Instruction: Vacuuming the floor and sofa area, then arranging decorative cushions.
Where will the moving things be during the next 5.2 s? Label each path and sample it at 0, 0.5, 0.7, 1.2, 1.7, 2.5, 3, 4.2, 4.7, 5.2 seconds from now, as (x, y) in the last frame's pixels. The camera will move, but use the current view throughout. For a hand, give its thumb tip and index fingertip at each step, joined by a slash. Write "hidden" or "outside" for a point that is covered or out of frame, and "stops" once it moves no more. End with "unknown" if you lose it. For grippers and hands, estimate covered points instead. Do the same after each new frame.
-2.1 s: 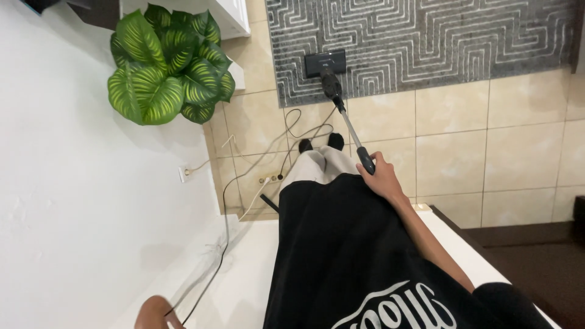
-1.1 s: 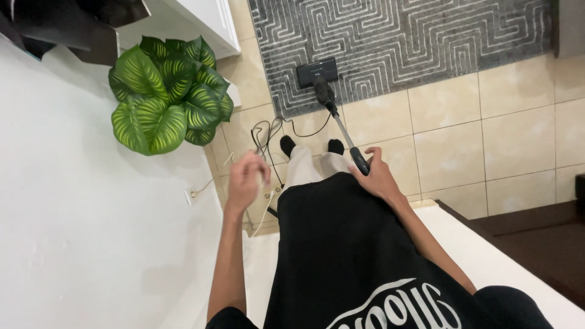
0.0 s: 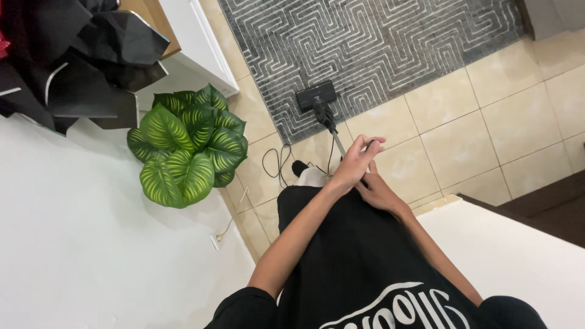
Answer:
black stick vacuum cleaner: (326, 118) (322, 117) (320, 116) (325, 123) (335, 136) (322, 168) (308, 151) (259, 63) (241, 2) outside
black power cord: (282, 166) (337, 161) (341, 172) (286, 190) (288, 194) (287, 217) (271, 202) (257, 131) (255, 80) (247, 63)
left hand: (376, 145)/(377, 148) (348, 173)/(341, 154) (346, 176)/(341, 177) (273, 178)/(279, 195) (283, 206)/(288, 224) (284, 243)/(290, 261) (273, 227)/(277, 247) (263, 157)/(263, 172) (261, 106)/(263, 120) (250, 86)/(255, 101)
right hand: (354, 184)/(350, 172) (351, 165)/(350, 175) (351, 164)/(350, 170) (363, 193)/(373, 183) (373, 214)/(387, 223) (373, 235)/(382, 236) (358, 227)/(364, 226) (304, 132)/(311, 132) (283, 65)/(295, 67) (276, 66)/(291, 76)

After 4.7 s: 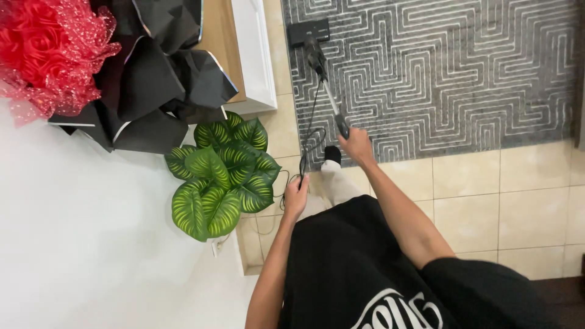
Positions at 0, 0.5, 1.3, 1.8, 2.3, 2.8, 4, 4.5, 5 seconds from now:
black stick vacuum cleaner: (318, 66) (319, 58) (317, 99) (313, 50) outside outside outside outside outside
black power cord: (309, 148) (307, 133) (290, 161) (301, 128) (302, 66) (304, 20) (282, 56) (292, 50) (288, 61)
left hand: (307, 176)/(305, 186) (304, 158)/(303, 169) (283, 186)/(280, 197) (297, 155)/(291, 167) (299, 94)/(297, 109) (304, 52)/(303, 66) (278, 75)/(276, 93) (287, 78)/(284, 96) (282, 88)/(280, 104)
right hand: (338, 137)/(348, 139) (332, 138)/(343, 151) (337, 181)/(342, 179) (328, 131)/(337, 133) (327, 69)/(336, 73) (336, 25)/(343, 29) (319, 69)/(328, 73) (328, 79)/(336, 79) (325, 88)/(333, 85)

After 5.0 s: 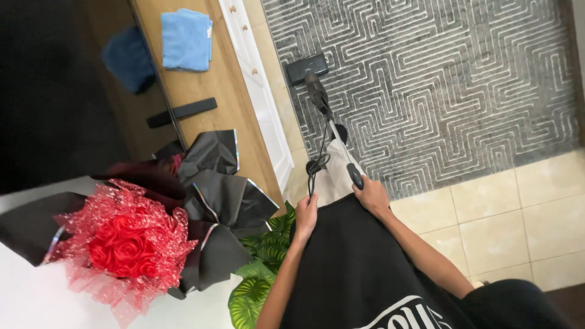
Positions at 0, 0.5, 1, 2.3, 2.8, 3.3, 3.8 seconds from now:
black stick vacuum cleaner: (321, 101) (306, 57) (297, 2) (293, 30) outside outside outside
black power cord: (316, 166) (305, 136) (301, 85) (292, 88) (284, 73) (276, 19) outside
left hand: (315, 193)/(315, 206) (309, 161)/(310, 175) (304, 111)/(308, 124) (294, 114)/(298, 129) (289, 101)/(292, 117) (283, 49)/(289, 63) outside/(277, 5)
right hand: (354, 186)/(360, 179) (338, 136)/(343, 132) (332, 81)/(341, 78) (316, 115)/(324, 121) (310, 74)/(318, 77) (294, 23)/(303, 26) outside

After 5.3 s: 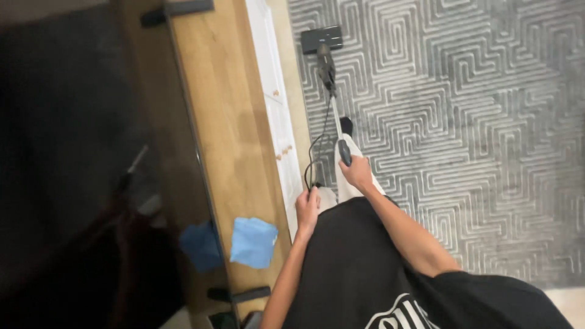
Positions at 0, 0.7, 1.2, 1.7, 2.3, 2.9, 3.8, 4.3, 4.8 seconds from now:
black stick vacuum cleaner: (328, 79) outside (329, 11) (330, 41) outside outside (370, 49) (369, 16) outside
black power cord: (312, 154) (324, 71) (320, 88) (321, 111) (313, 45) (312, 14) (342, 91) (352, 85) (358, 32)
left hand: (314, 188)/(316, 201) (330, 106)/(336, 116) (326, 123)/(332, 137) (317, 135)/(313, 149) (317, 83)/(318, 94) (317, 52)/(322, 65) (336, 117)/(336, 131) (345, 117)/(342, 131) (353, 68)/(354, 84)
right hand: (340, 159)/(347, 160) (342, 62)/(352, 65) (351, 96)/(361, 100) (360, 126)/(367, 128) (337, 52)/(346, 56) (346, 31)/(354, 34) (399, 144)/(405, 144) (380, 111)/(388, 114) (387, 34)/(393, 42)

